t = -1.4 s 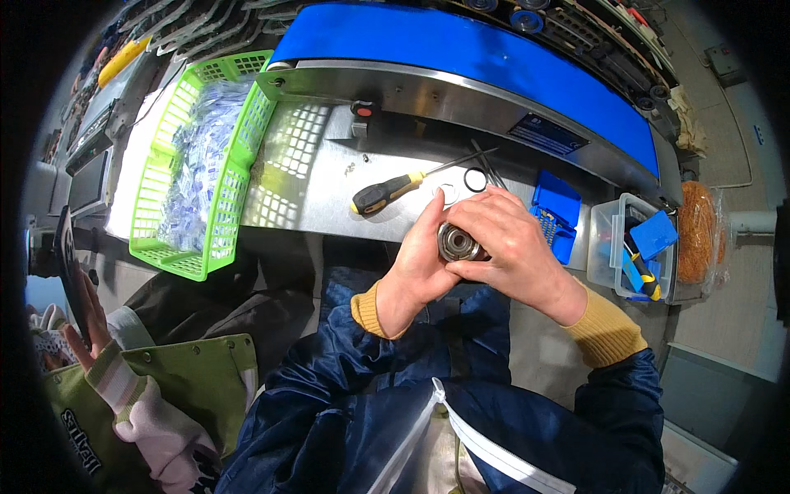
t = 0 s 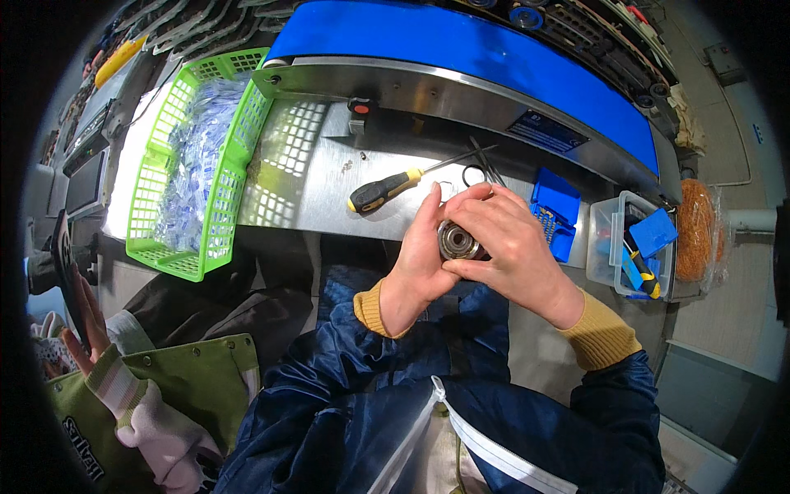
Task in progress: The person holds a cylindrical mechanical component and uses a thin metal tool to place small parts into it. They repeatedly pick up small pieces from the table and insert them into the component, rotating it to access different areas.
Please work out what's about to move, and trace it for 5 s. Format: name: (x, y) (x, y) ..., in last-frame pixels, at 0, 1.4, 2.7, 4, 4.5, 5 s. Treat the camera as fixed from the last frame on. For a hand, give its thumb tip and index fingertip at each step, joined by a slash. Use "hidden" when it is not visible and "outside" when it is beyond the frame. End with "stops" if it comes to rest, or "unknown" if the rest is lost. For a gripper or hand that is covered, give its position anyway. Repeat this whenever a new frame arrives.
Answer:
cylindrical metal component with bearing: (459, 241) (458, 256) (460, 256) stops
left hand: (432, 187)/(486, 185) (441, 192)/(484, 209) (436, 187)/(485, 208) (425, 182)/(497, 218) (416, 184)/(498, 208) (436, 186)/(499, 210)
right hand: (456, 261)/(454, 216) (463, 277)/(454, 232) (455, 274)/(454, 232) (463, 274)/(453, 238) (467, 271)/(454, 230) (469, 271)/(457, 235)

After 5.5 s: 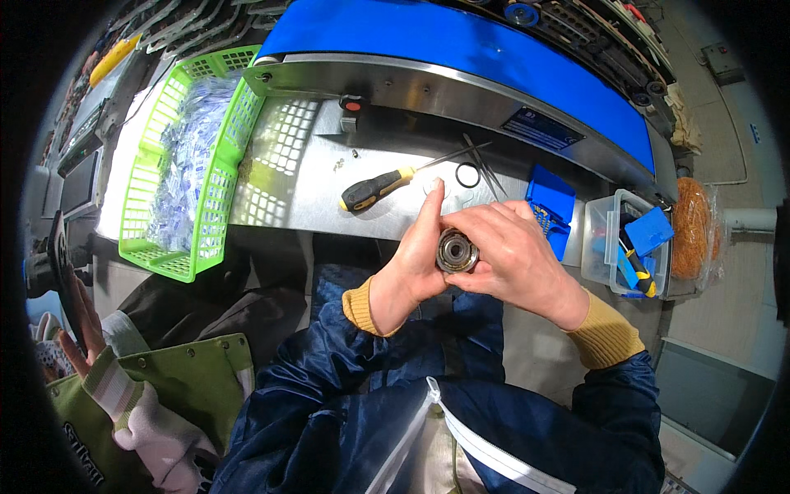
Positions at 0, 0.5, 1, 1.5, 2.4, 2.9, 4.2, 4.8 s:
cylindrical metal component with bearing: (456, 252) (450, 248) (442, 248) (432, 261) (430, 265) (431, 264) (435, 268) (436, 268)
metal tweezers: (481, 164) (481, 164) (481, 164) (481, 164) (474, 162) (550, 205) (513, 272) (511, 281)
left hand: (431, 182)/(491, 208) (425, 182)/(486, 217) (410, 180)/(470, 219) (400, 191)/(470, 233) (396, 195)/(469, 239) (396, 195)/(469, 238) (402, 195)/(479, 246) (402, 197)/(476, 245)
right hand: (457, 273)/(451, 221) (469, 275)/(467, 208) (491, 257)/(504, 217) (497, 252)/(490, 232) (486, 180)/(491, 172) (521, 219)/(522, 199) (483, 268)/(489, 257) (480, 278)/(490, 265)

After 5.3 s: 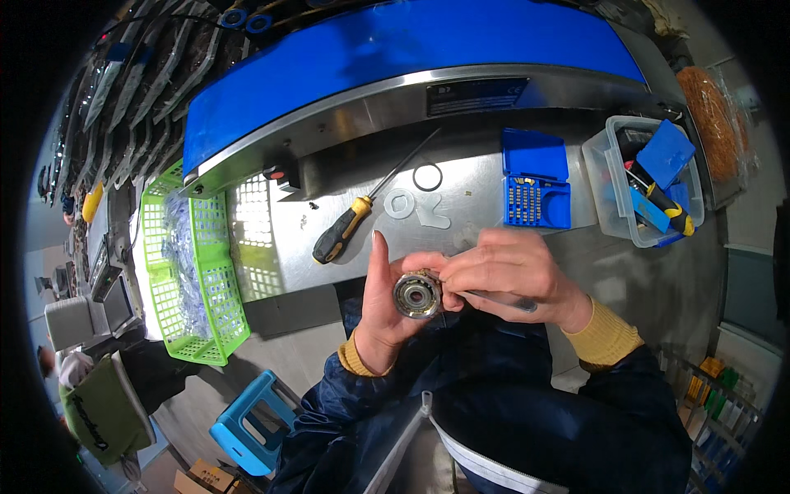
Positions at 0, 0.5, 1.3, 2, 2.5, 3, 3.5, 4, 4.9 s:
metal tweezers: (488, 294) (494, 287) (501, 277) (504, 278) (494, 278) (492, 279) (493, 278) (495, 277) (479, 312)
left hand: (362, 233)/(443, 260) (363, 232)/(440, 257) (360, 237)/(437, 263) (367, 243)/(446, 277) (370, 243)/(450, 272) (368, 244)/(453, 268) (367, 244)/(455, 269) (368, 243)/(455, 271) (382, 234)/(460, 251)

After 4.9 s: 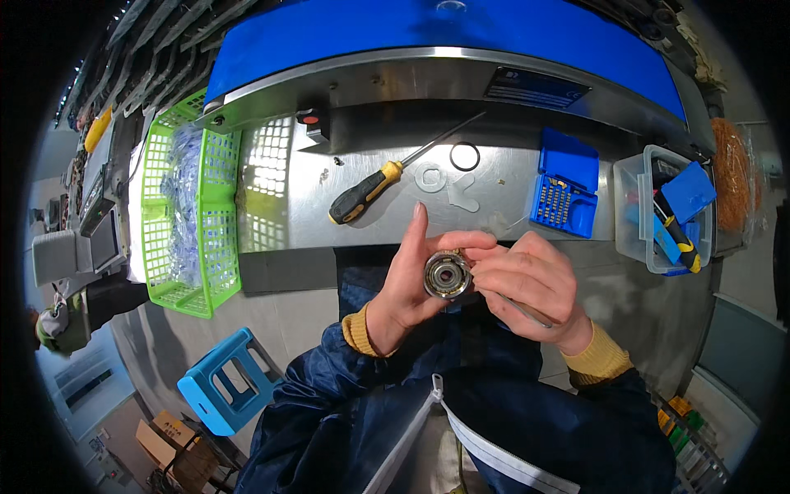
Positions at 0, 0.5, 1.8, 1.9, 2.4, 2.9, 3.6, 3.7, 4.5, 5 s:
metal tweezers: (511, 301) (533, 270) (527, 290) (527, 289) (523, 311) (515, 343) (513, 349) (513, 349) (524, 345) (543, 312)
left hand: (408, 204)/(486, 237) (401, 208)/(485, 245) (404, 210)/(489, 256) (404, 209)/(489, 257) (410, 211)/(489, 256) (424, 214)/(500, 257) (430, 213)/(503, 258) (430, 213)/(503, 258) (427, 214)/(496, 265) (423, 213)/(489, 268)
right hand: (484, 285)/(484, 277) (507, 272)/(508, 261) (502, 295)/(500, 282) (501, 294)/(499, 282) (509, 300)/(495, 290) (508, 313)/(493, 308) (509, 319)/(492, 312) (509, 318)/(492, 312) (510, 315)/(499, 308) (518, 305)/(505, 292)

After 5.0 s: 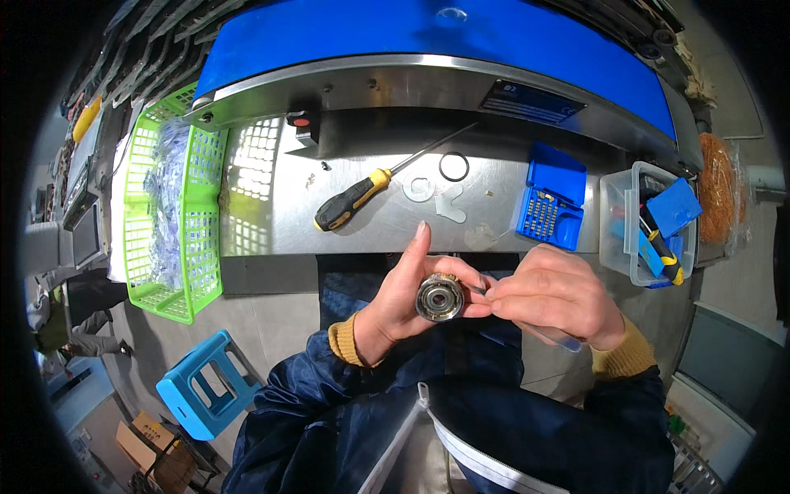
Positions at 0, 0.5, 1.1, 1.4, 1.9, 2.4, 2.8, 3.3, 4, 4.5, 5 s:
cylindrical metal component with bearing: (439, 298) (441, 297) (441, 297) (440, 295) (441, 297) (440, 296) (437, 297) (427, 306) (405, 318) stops
metal tweezers: (531, 325) (520, 324) (514, 317) (521, 306) (521, 304) (523, 302) (551, 277) (525, 283) (496, 291) (492, 293) (487, 295)
left hand: (411, 222)/(477, 279) (412, 221)/(482, 275) (412, 221)/(483, 273) (410, 219)/(481, 272) (411, 219)/(484, 273) (410, 220)/(482, 273) (404, 221)/(479, 274) (392, 229)/(468, 288) (370, 241)/(451, 300) (364, 241)/(454, 299) (361, 242)/(449, 297)
right hand: (506, 317)/(495, 305) (495, 310)/(486, 300) (491, 307)/(486, 297) (494, 306)/(492, 295) (493, 305)/(492, 295) (496, 304)/(492, 293) (514, 289)/(517, 269) (494, 298)/(498, 283) (473, 304)/(474, 292) (466, 305)/(469, 292) (463, 306)/(466, 292)

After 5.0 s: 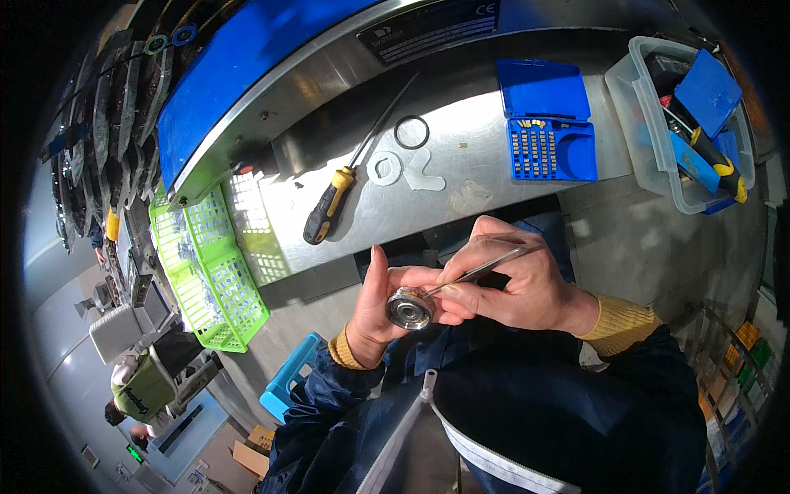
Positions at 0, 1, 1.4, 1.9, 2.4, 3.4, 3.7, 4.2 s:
metal tweezers: (476, 272) (476, 272) (480, 268) (475, 272) (478, 275) (486, 261) (488, 174) (467, 244)
left hand: (352, 243)/(454, 274) (357, 244)/(452, 273) (354, 243)/(452, 273) (357, 241)/(452, 271) (358, 238)/(453, 266) (367, 232)/(452, 261) (370, 233)/(448, 262) (373, 231)/(454, 257)
right hand: (452, 290)/(445, 277) (449, 289)/(444, 279) (452, 289)/(444, 275) (448, 289)/(445, 279) (449, 287)/(445, 280) (462, 271)/(463, 260) (480, 202)/(477, 176) (456, 261)/(446, 250)

